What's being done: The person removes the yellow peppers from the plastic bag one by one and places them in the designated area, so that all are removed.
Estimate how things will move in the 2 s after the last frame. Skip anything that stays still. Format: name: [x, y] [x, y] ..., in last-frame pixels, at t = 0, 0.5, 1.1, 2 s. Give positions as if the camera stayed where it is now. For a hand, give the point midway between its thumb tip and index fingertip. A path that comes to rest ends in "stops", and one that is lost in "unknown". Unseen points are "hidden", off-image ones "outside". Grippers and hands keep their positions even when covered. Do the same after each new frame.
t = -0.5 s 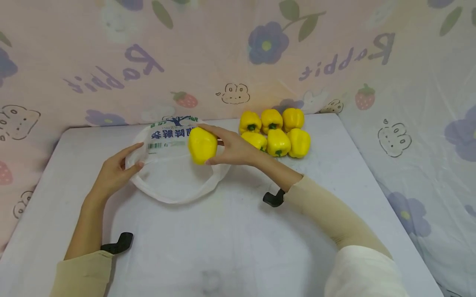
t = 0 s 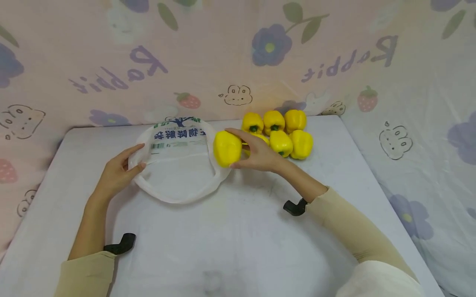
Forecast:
yellow bell pepper: [227, 148] [245, 159] [259, 171] [259, 170]
right hand: [229, 148] [248, 158] [263, 170] [264, 169]

